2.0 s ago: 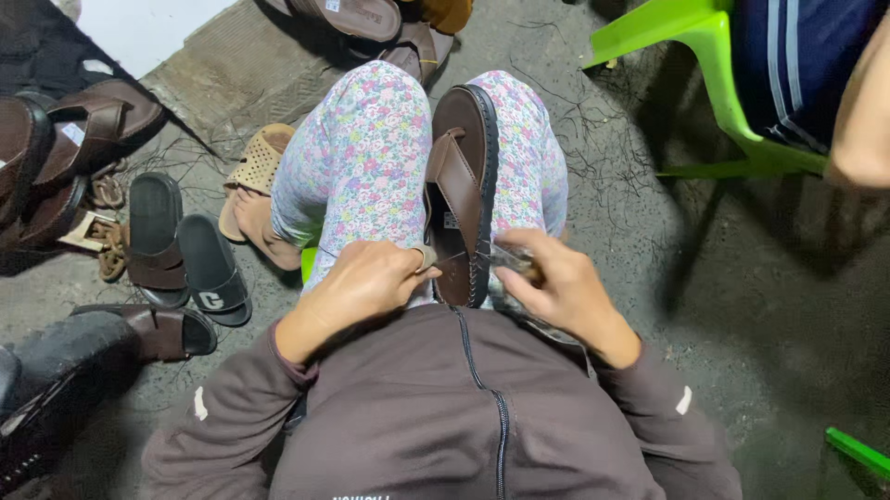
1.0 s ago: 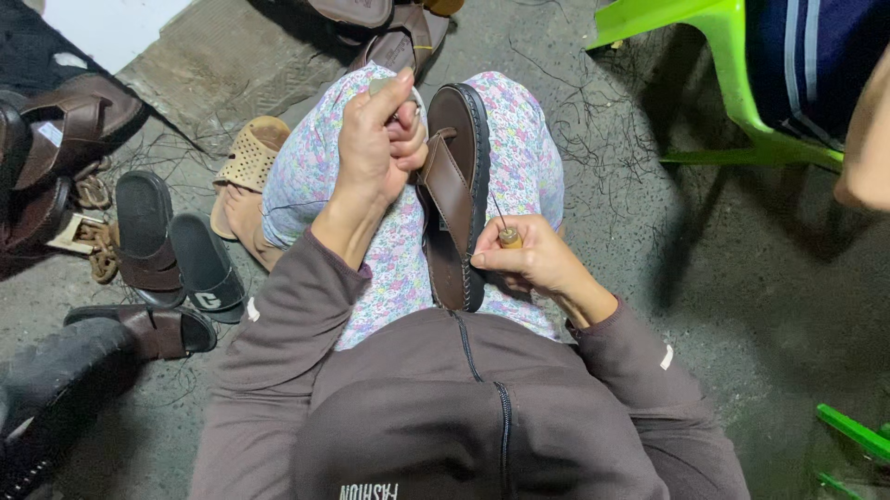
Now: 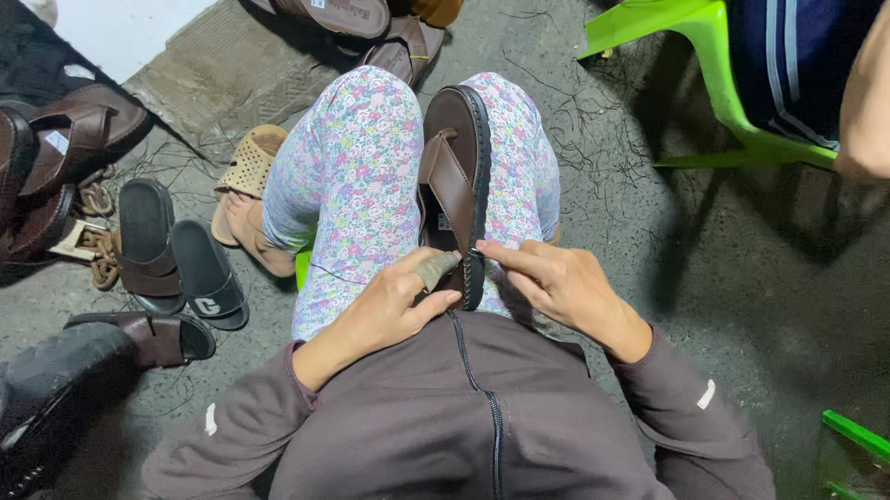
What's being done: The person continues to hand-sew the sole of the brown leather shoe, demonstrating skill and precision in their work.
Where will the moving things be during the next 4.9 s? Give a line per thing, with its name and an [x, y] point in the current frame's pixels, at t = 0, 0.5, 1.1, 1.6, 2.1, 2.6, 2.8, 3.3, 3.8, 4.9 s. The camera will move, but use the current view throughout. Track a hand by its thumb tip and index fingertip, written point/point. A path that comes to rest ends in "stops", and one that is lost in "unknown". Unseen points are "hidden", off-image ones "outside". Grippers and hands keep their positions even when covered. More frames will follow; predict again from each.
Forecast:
brown leather sandal: [455, 197] [452, 194] [444, 189] [461, 197] [454, 195] [461, 194] [461, 193] [472, 194] [469, 223] [465, 198]
black sewing thread: [341, 275] [336, 275] [334, 276] [345, 278] [336, 269] [346, 266] [346, 264] [512, 254] stops
left hand: [457, 293]/[460, 264] [459, 298]/[454, 288] [462, 302]/[434, 305] [450, 286]/[442, 300] [460, 275]/[468, 282] [465, 258]/[463, 256] [462, 259]/[465, 234] [471, 224]/[464, 216] [483, 208]/[477, 211] [403, 236]/[363, 251]
right hand: [514, 268]/[483, 247] [511, 267]/[481, 252] [496, 259]/[473, 246] [510, 262]/[492, 247] [506, 261]/[491, 251] [506, 267]/[489, 253] [516, 273]/[495, 256] [563, 271]/[537, 251] [560, 270]/[541, 254] [524, 281]/[517, 274]

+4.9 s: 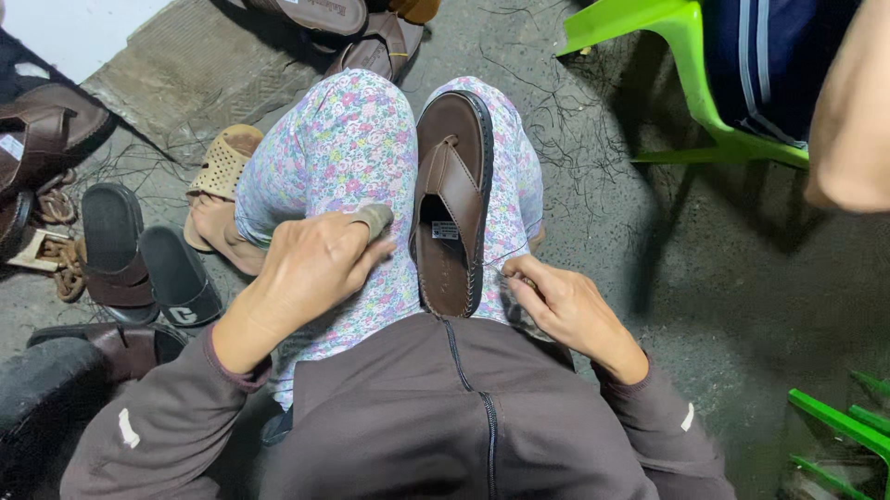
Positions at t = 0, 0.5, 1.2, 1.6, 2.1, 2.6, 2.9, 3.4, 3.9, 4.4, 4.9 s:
wooden-handled awl: [520, 281] [512, 287] [522, 272] [528, 262] [524, 238] [522, 236] [526, 249] [527, 250] [527, 252] [573, 242] [547, 270]
black sewing thread: [501, 258] [505, 257] [507, 288] [485, 272] [488, 265] [486, 257] [489, 247] hidden hidden hidden [504, 251]
left hand: [390, 245]/[349, 261] [365, 290]/[322, 302] [353, 208]/[373, 245] [399, 137]/[420, 177] outside/[457, 47] [489, 63]/[483, 81] [490, 214]/[501, 177] [514, 223]/[506, 165] [512, 224]/[506, 165] [498, 228]/[498, 166] [500, 226]/[489, 166]
right hand: [513, 285]/[506, 279] [514, 276]/[506, 274] outside [502, 273]/[499, 246] [494, 266]/[493, 264] [488, 254]/[493, 254] [488, 258]/[492, 247] [490, 255]/[508, 253] [492, 256]/[508, 251] [552, 238]/[560, 193] [513, 261]/[515, 259]

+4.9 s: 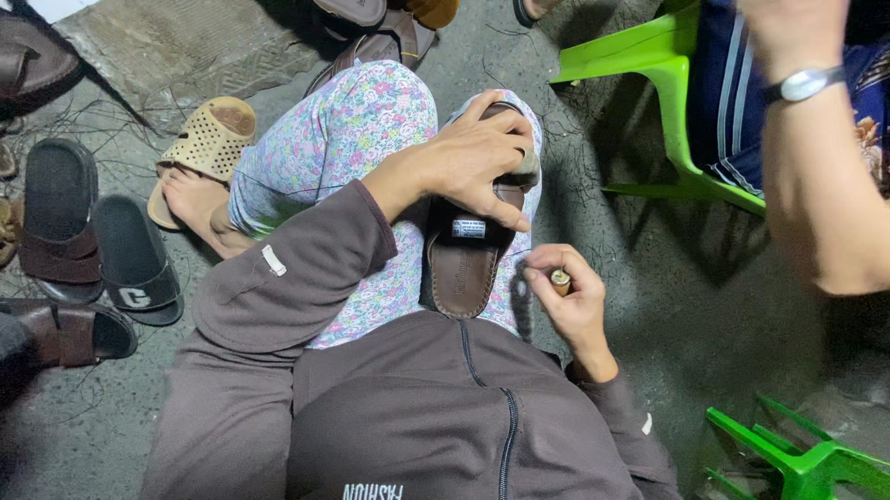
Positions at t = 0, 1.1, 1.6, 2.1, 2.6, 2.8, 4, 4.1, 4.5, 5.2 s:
brown leather sandal: [473, 215] [468, 218] [469, 218] [476, 221] [474, 221] [470, 219] [462, 221] [462, 221] [462, 221] [445, 209]
wooden-handled awl: [560, 281] [530, 273] [532, 266] [535, 264] [538, 268] [538, 276] [524, 284] [527, 283] [529, 292] [524, 298]
black sewing thread: [520, 258] [495, 262] hidden hidden hidden [500, 261] [483, 282] [484, 279] [464, 273] [475, 292]
left hand: [524, 234]/[512, 176] [501, 216]/[501, 188] [548, 189]/[528, 161] [562, 182]/[541, 157] [564, 188]/[544, 163] [526, 239]/[510, 201] [443, 285]/[432, 270] [410, 304]/[383, 302] [377, 248]/[370, 234] [469, 296]/[411, 271]
right hand: [529, 269]/[531, 268] [503, 267]/[502, 263] [503, 265]/[504, 253] [505, 261]/[511, 258] [507, 263]/[511, 256] [503, 267]/[506, 259] [489, 284]/[486, 279] [492, 284]/[491, 280] [498, 292]/[493, 286] [485, 302]/[481, 292]

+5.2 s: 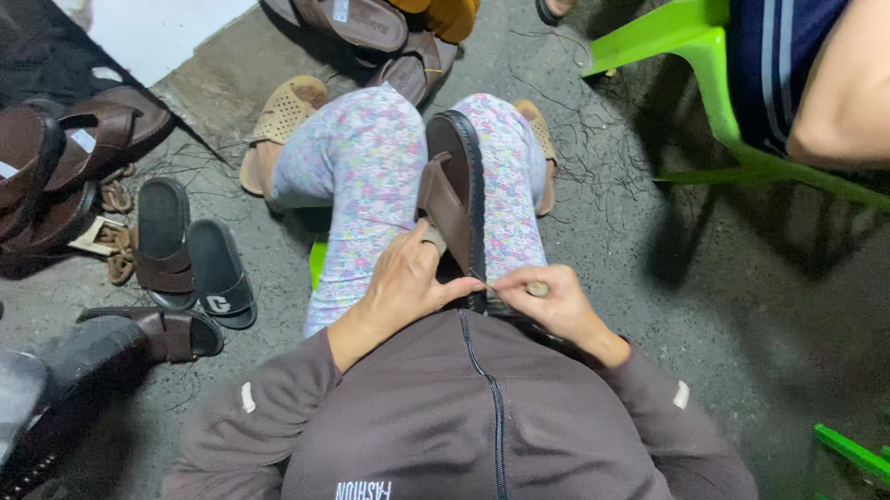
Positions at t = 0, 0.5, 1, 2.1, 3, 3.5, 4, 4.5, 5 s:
wooden-handled awl: [537, 289] [531, 279] [525, 269] [524, 279] [523, 277] [546, 282] [572, 287] [602, 293] [531, 257]
black sewing thread: [487, 285] [484, 257] [488, 253] [489, 260] [488, 260] [616, 291] [518, 284] [512, 252] [556, 287]
left hand: [480, 289]/[426, 268] [477, 241]/[438, 255] [463, 249]/[452, 245] [461, 257]/[431, 263] [462, 259]/[425, 268] [455, 257]/[430, 260] [458, 259]/[450, 247] [469, 267]/[433, 269] [468, 268]/[430, 269]
right hand: [498, 295]/[493, 285] [539, 268]/[523, 241] [513, 267]/[507, 258] [507, 275]/[501, 271] [505, 275]/[499, 274] [811, 354]/[821, 347] [843, 479]/[829, 463] [554, 286]/[560, 271] [499, 241]/[490, 230]

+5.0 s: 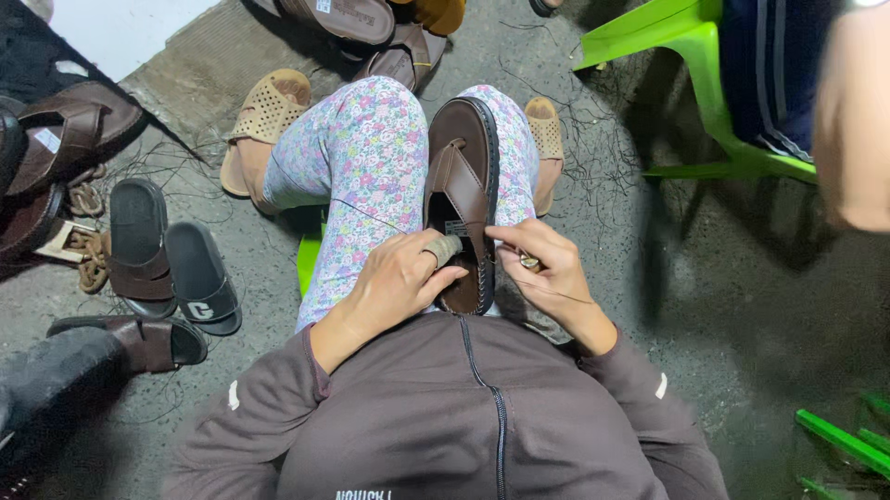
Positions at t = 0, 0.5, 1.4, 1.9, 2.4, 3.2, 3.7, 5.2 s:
wooden-handled awl: [530, 261] [525, 253] [769, 299] [641, 286] [514, 273] [522, 276] [526, 277] [510, 284]
black sewing thread: [556, 292] [558, 294] [667, 256] [509, 256] [495, 259] [521, 240] [515, 234] [511, 238]
left hand: [465, 273]/[425, 274] [464, 272]/[422, 278] [464, 269]/[443, 256] [414, 313]/[390, 320] [461, 258]/[488, 228] [485, 267]/[467, 249] [471, 238]/[478, 225] [468, 242]/[481, 226]
right hand: [497, 244]/[487, 234] [513, 237]/[510, 236] [759, 275]/[753, 280] [622, 340]/[613, 309] [502, 273]/[498, 257] [595, 245]/[587, 211] [520, 277]/[513, 267] [507, 284]/[497, 280]

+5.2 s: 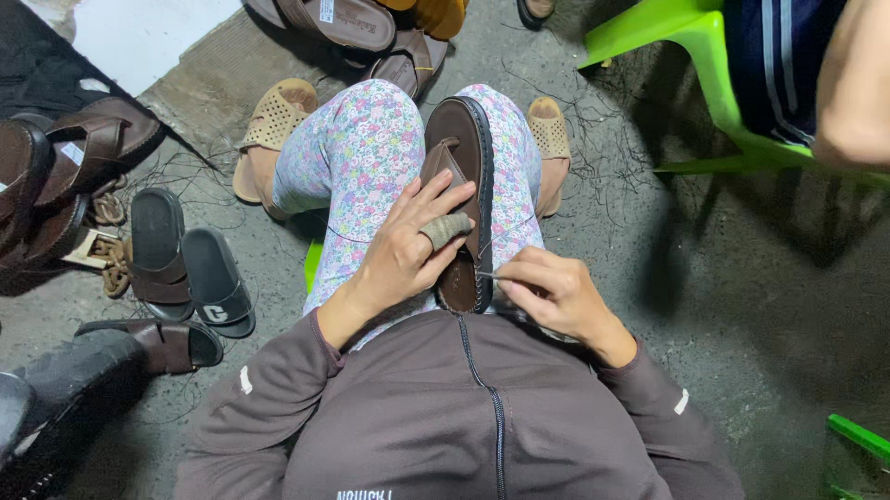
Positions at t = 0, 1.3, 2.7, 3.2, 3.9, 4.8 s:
wooden-handled awl: [506, 279] hidden [558, 279] [563, 267] [552, 259] [551, 279]
black sewing thread: [506, 233] [524, 288] [511, 278] hidden hidden hidden
left hand: [463, 238]/[475, 223] [439, 285]/[429, 291] [476, 253]/[482, 224] [521, 236]/[502, 187] [524, 236]/[499, 187] [486, 241]/[485, 195]
right hand: [503, 280]/[493, 276] outside [522, 282]/[516, 279] [580, 228]/[569, 239] [554, 263]/[552, 273] [538, 282]/[532, 264]

